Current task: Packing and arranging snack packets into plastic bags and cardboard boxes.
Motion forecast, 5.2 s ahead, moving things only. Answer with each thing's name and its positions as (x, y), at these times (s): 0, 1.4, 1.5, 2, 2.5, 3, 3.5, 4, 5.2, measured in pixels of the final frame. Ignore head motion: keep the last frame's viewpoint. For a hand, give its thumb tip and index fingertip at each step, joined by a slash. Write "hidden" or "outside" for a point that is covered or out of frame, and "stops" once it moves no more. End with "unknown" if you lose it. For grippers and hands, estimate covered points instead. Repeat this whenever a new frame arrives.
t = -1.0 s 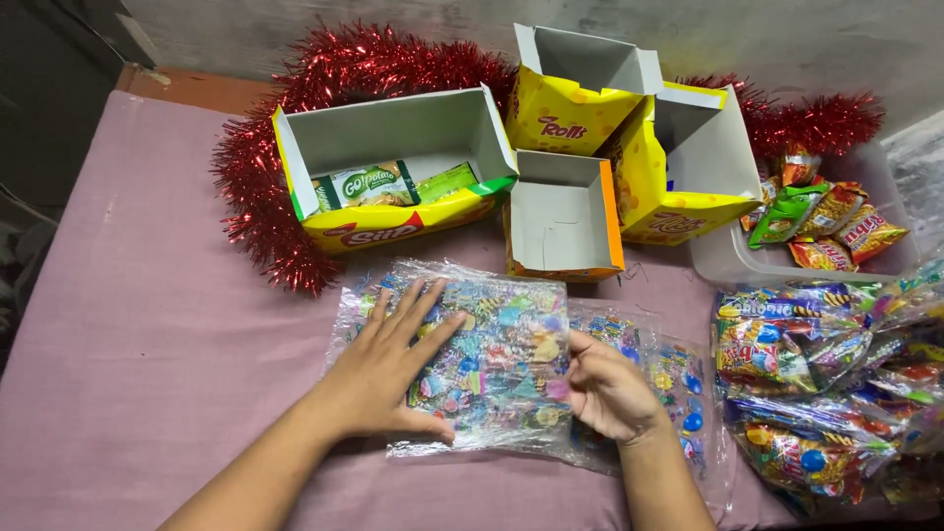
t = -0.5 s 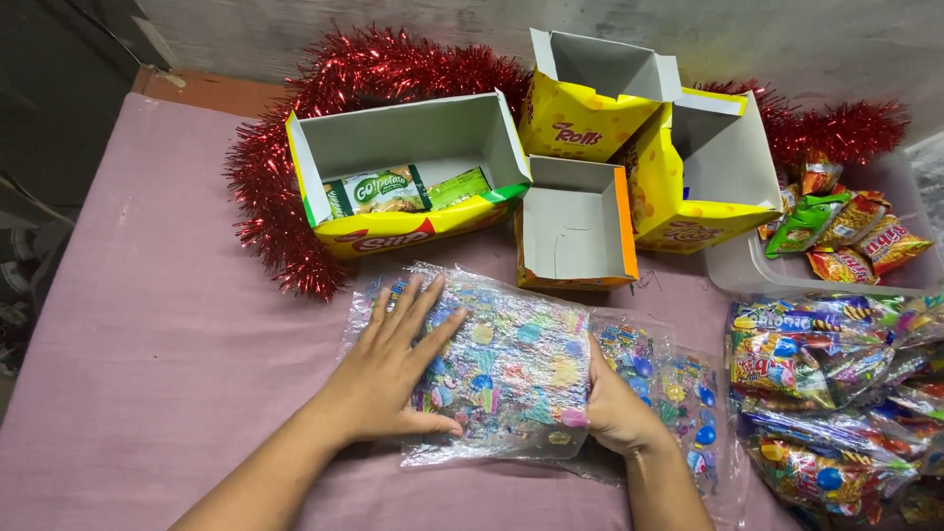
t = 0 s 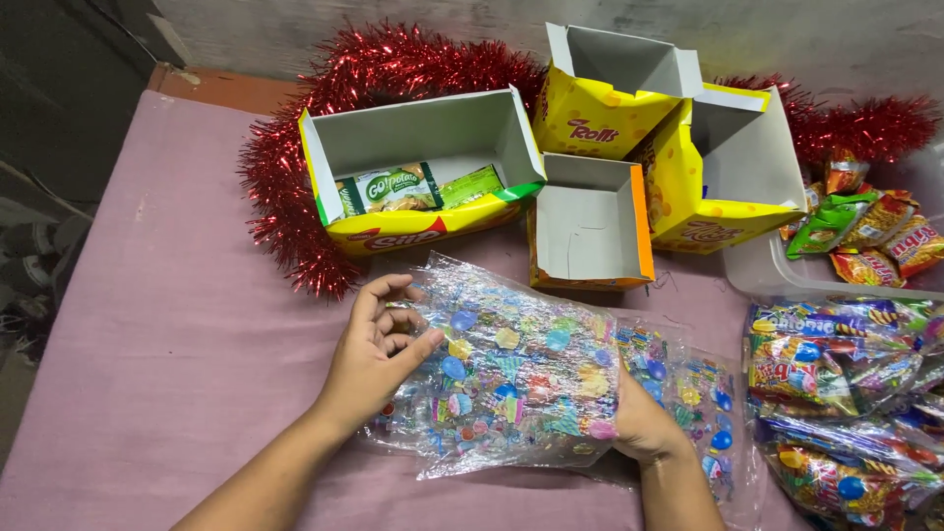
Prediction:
clear balloon-print plastic bag: (516, 372) (509, 384) (509, 384) (514, 383) (515, 380) (527, 353) (537, 350) (553, 336) (539, 422)
left hand: (438, 337)/(406, 280) (441, 347)/(443, 349) (440, 347)/(440, 352) (446, 362)/(443, 344) (443, 357)/(447, 343) (441, 346)/(434, 363) (455, 363)/(428, 364) (454, 372)/(448, 310) (636, 379)/(647, 355)
right hand: (573, 444)/(600, 342) (589, 453)/(616, 364) (599, 452)/(614, 363) (586, 451)/(608, 359) (577, 450)/(582, 364) (600, 433)/(589, 356) (598, 434)/(588, 356) (612, 426)/(599, 346) (586, 451)/(610, 348)

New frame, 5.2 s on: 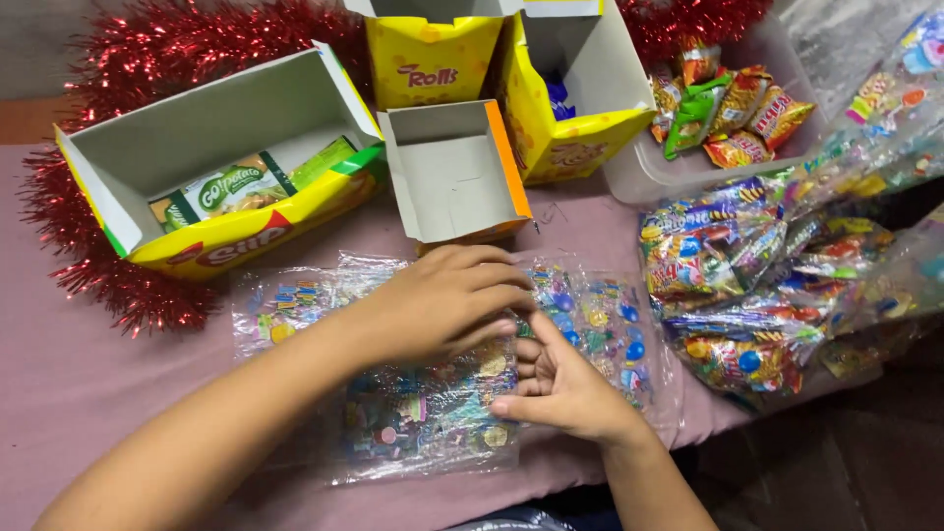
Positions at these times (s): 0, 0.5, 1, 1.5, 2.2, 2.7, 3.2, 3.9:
clear balloon-print plastic bag: (428, 401) (430, 405) (425, 399) (405, 351) (335, 363) stops
green Go! Potato snack packet: (226, 193) (226, 193) (226, 193) (226, 193) (220, 164) (214, 136) (313, 263) (392, 318)
left hand: (514, 328)/(525, 300) (519, 324)/(491, 296) (509, 312)/(481, 268) (190, 169)/(178, 165) (262, 192)/(245, 190) (198, 165)/(201, 119) (320, 291)/(297, 256) (401, 338)/(390, 326)
right hand: (493, 410)/(502, 300) (499, 415)/(523, 315) (502, 443)/(511, 357) (520, 325)/(517, 314) (265, 192)/(256, 156) (257, 169)/(234, 131) (353, 273)/(365, 273) (428, 318)/(417, 316)

